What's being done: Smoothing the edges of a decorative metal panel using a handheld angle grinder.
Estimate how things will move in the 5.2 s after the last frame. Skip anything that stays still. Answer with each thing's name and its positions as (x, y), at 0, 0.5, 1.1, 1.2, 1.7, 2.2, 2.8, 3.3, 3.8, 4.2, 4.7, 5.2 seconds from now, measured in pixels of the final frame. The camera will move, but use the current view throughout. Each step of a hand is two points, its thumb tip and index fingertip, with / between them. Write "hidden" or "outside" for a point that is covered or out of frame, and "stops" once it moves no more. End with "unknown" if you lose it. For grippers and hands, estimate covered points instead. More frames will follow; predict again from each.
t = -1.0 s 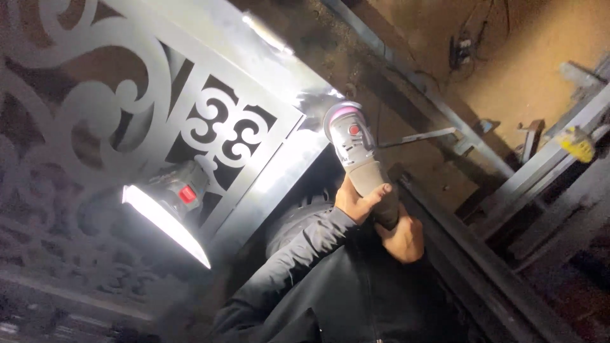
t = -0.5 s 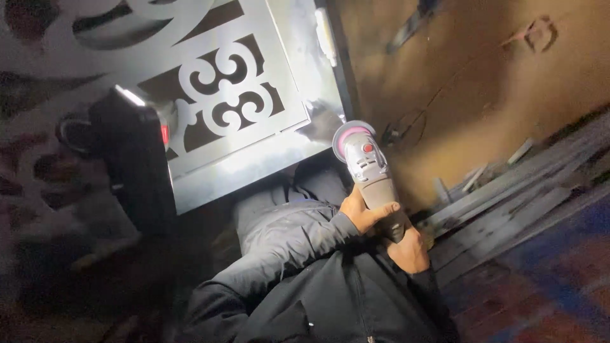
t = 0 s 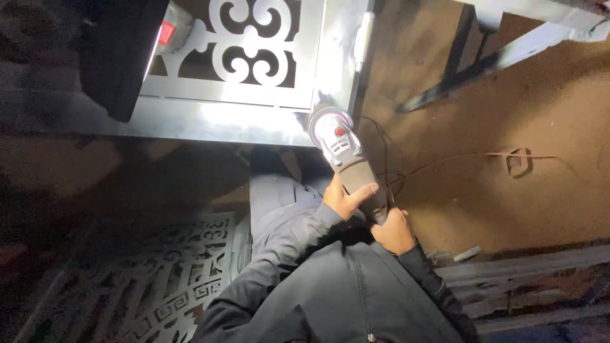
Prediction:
angle grinder: (350, 164) (377, 184) (368, 174) (371, 181) (368, 178) (367, 174) (356, 160) (357, 153) (356, 151) (359, 149) (361, 154) (358, 155)
left hand: (378, 186)/(354, 172) (399, 211)/(375, 192) (393, 202)/(370, 188) (394, 206)/(371, 191) (392, 205)/(369, 190) (392, 200)/(371, 188) (382, 187)/(360, 174) stops
right hand: (375, 223)/(384, 222) (403, 245)/(411, 238) (398, 234)/(406, 229) (397, 237)/(408, 232) (391, 240)/(405, 226) (392, 235)/(403, 226) (384, 223)/(393, 201) (382, 215)/(392, 193) (379, 213)/(389, 196) (383, 212)/(391, 200) (387, 215)/(396, 205) (383, 218)/(392, 206)

